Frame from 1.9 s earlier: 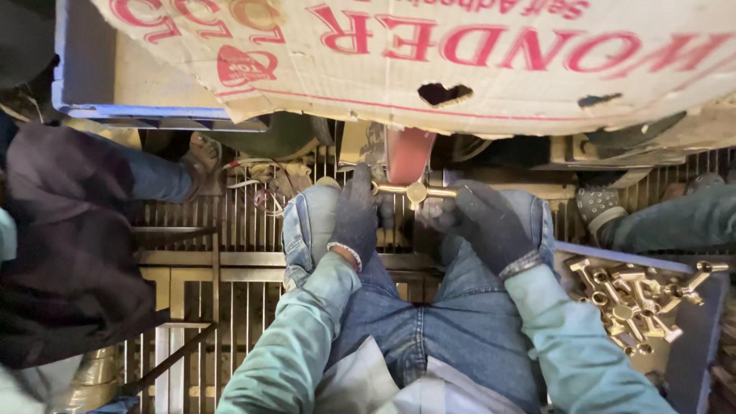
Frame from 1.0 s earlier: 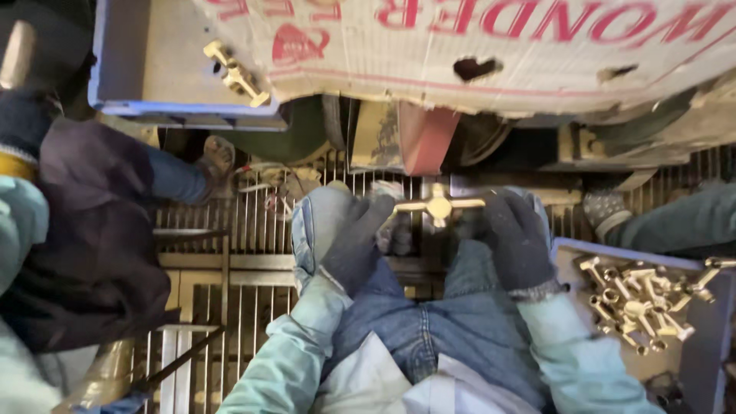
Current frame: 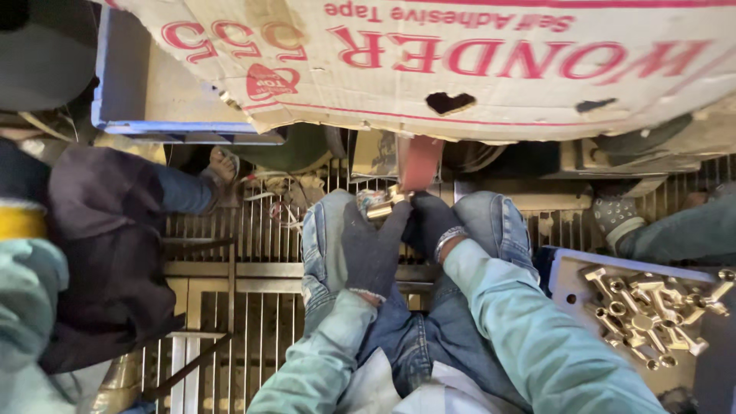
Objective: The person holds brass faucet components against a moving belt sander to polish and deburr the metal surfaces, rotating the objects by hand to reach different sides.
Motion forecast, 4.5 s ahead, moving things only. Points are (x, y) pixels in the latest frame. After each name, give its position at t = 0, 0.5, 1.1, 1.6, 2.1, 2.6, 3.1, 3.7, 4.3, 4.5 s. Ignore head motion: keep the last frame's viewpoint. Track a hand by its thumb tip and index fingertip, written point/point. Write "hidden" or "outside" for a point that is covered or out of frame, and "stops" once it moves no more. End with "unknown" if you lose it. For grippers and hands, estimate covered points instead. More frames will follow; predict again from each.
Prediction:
brass cross-shaped faucet body: (398, 200) (427, 216) (423, 194) (423, 189) (449, 214) (407, 210) (397, 190) (397, 188) (452, 278) (434, 284)
left hand: (399, 205)/(377, 198) (386, 220)/(391, 214) (387, 178)/(400, 174) (373, 162)/(389, 182) (414, 226)/(389, 192) (365, 210)/(364, 198) (358, 182)/(362, 185) (353, 169)/(365, 183) (376, 240)/(385, 235) (369, 253)/(378, 245)
right hand: (407, 194)/(397, 197) (476, 214)/(462, 208) (467, 198)/(462, 194) (451, 211)/(453, 193) (500, 219)/(475, 197) (458, 194)/(436, 195) (446, 188)/(426, 190) (433, 179)/(429, 175) (420, 312)/(424, 272) (424, 326)/(406, 312)

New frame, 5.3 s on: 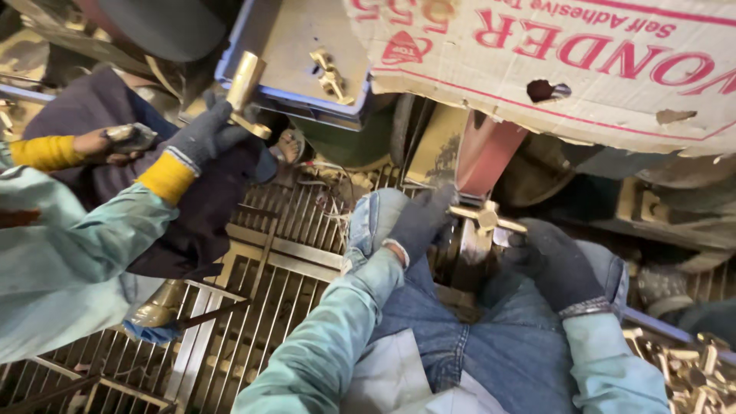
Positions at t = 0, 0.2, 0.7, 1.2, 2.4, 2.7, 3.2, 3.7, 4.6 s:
brass cross-shaped faucet body: (486, 219) (480, 211) (483, 211) (484, 214) (456, 205) (450, 203) (459, 216) (496, 241) (485, 214)
left hand: (444, 193)/(447, 208) (436, 191)/(442, 178) (442, 186)/(451, 195) (448, 184)/(450, 188) (427, 189)/(427, 187) (419, 173)/(422, 192) (412, 185)/(436, 184) (445, 227)/(461, 212) (444, 203)/(452, 192)
right hand: (527, 240)/(514, 227) (529, 225)/(516, 232) (527, 219)/(515, 232) (504, 252)/(512, 239) (489, 222)/(477, 217) (491, 224)/(477, 221) (500, 249)/(507, 227) (550, 256)/(545, 229) (523, 224)/(511, 216)

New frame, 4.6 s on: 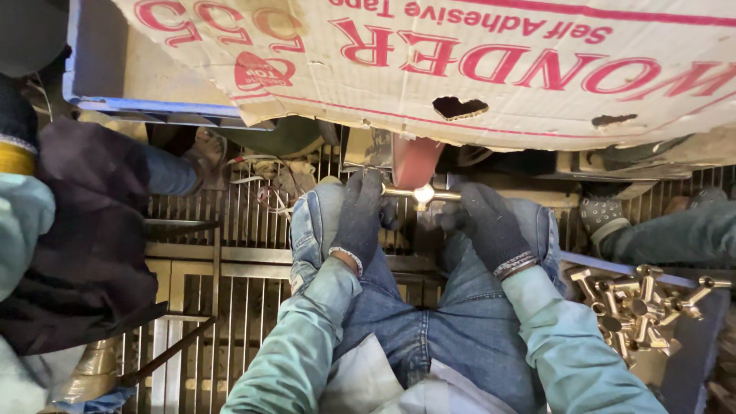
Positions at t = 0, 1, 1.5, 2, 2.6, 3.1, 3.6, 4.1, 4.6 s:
brass cross-shaped faucet body: (423, 194) (427, 194) (462, 286) (443, 273) (445, 276) (440, 278) (434, 280) (483, 308) (456, 325)
left hand: (378, 191)/(385, 176) (378, 167)/(391, 184) (458, 341)/(420, 304) (435, 311)/(396, 273) (443, 326)/(413, 274) (424, 316)/(397, 273) (418, 322)/(395, 289) (464, 378)/(457, 322) (439, 291)/(439, 280)
right hand: (463, 198)/(450, 190) (473, 186)/(462, 187) (520, 245)/(475, 223) (461, 288)/(460, 234) (454, 281)/(458, 228) (487, 255)/(457, 237) (478, 250)/(454, 235) (489, 251)/(464, 228) (461, 256)/(436, 256)

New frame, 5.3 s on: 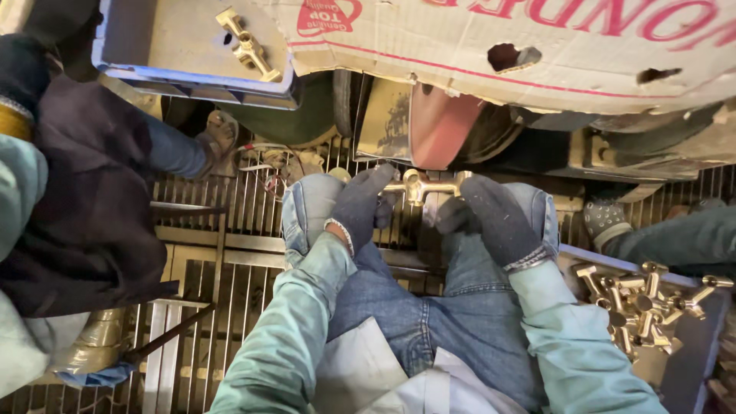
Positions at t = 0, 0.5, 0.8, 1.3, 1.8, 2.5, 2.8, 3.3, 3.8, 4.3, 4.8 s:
brass cross-shaped faucet body: (415, 187) (409, 183) (412, 183) (411, 180) (411, 180) (404, 193) (405, 188) (407, 179) (411, 179) (416, 202) (407, 223)
left hand: (388, 169)/(392, 180) (384, 169)/(388, 184) (383, 167)/(388, 182) (380, 158)/(384, 168) (378, 154)/(384, 158) (362, 149)/(381, 153) (371, 151)/(382, 157) (374, 156)/(379, 164) (378, 161)/(384, 160) (376, 154)/(383, 154) (385, 173)/(390, 154)
right hand: (466, 187)/(451, 205) (462, 175)/(441, 187) (466, 171)/(444, 182) (466, 176)/(446, 179) (468, 182)/(447, 182) (444, 220)/(436, 211) (455, 201)/(443, 198) (445, 205)/(436, 191) (449, 211)/(439, 190) (460, 212)/(448, 214) (429, 272)/(428, 257)

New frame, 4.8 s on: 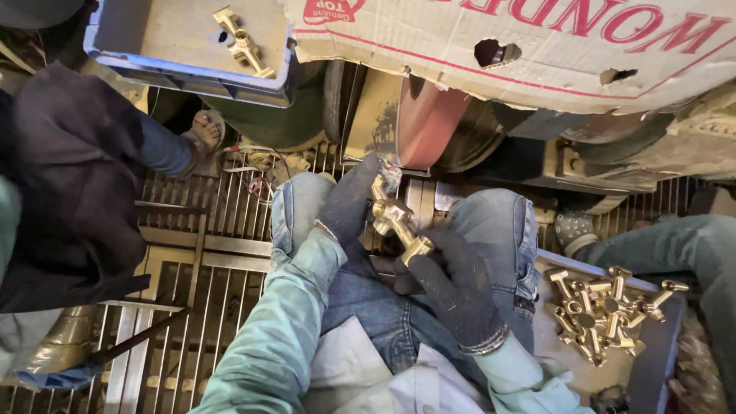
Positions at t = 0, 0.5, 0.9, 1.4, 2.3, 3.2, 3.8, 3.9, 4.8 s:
brass cross-shaped faucet body: (393, 216) (396, 208) (393, 180) (391, 177) (411, 264) (434, 184) (425, 182) (423, 180) (457, 270)
left hand: (373, 170)/(378, 154) (367, 177)/(367, 161) (361, 150)/(367, 156) (360, 151)/(365, 158) (390, 194)/(394, 165) (421, 192)/(426, 188) (414, 176)/(413, 190) (412, 176)/(409, 192) (417, 222)/(422, 217)
right hand: (414, 260)/(413, 247) (424, 244)/(424, 227) (444, 196)/(431, 196) (430, 199)/(425, 196) (442, 306)/(431, 247) (432, 200)/(437, 166) (434, 188)/(427, 176) (431, 194)/(428, 190) (469, 261)/(444, 246)

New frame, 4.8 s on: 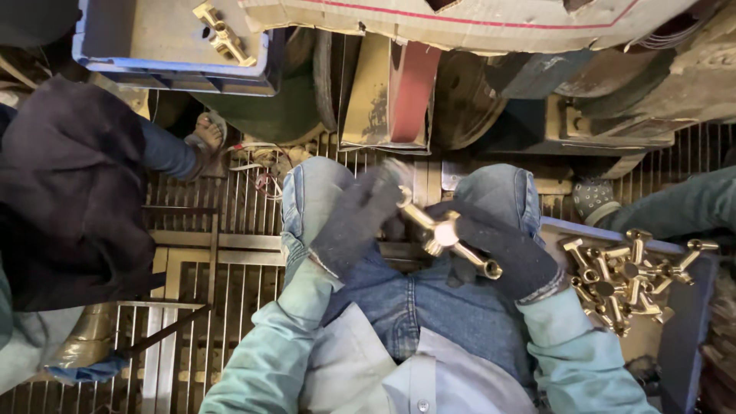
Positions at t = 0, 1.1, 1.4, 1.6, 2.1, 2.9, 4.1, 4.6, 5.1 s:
brass cross-shaped faucet body: (444, 233) (399, 159) (398, 156) (396, 157) (400, 156) (286, 126) (219, 41) stops
brass cross-shaped faucet body: hidden hidden hidden hidden hidden hidden (623, 233) (434, 185) (416, 151)
left hand: (396, 186)/(404, 183) (355, 123)/(363, 142) (354, 124)/(364, 143) (351, 126)/(361, 144) (357, 126)/(366, 143) (232, 91)/(243, 85) (382, 216)/(403, 197) (392, 178)/(388, 186) (364, 127)/(376, 142)
right hand: (456, 225)/(432, 213) (427, 164)/(427, 171) (431, 167)/(427, 168) (429, 166)/(425, 166) (432, 166)/(425, 163) (603, 238)/(632, 217) (588, 243)/(602, 221) (487, 188)/(466, 175) (464, 155)/(448, 151)

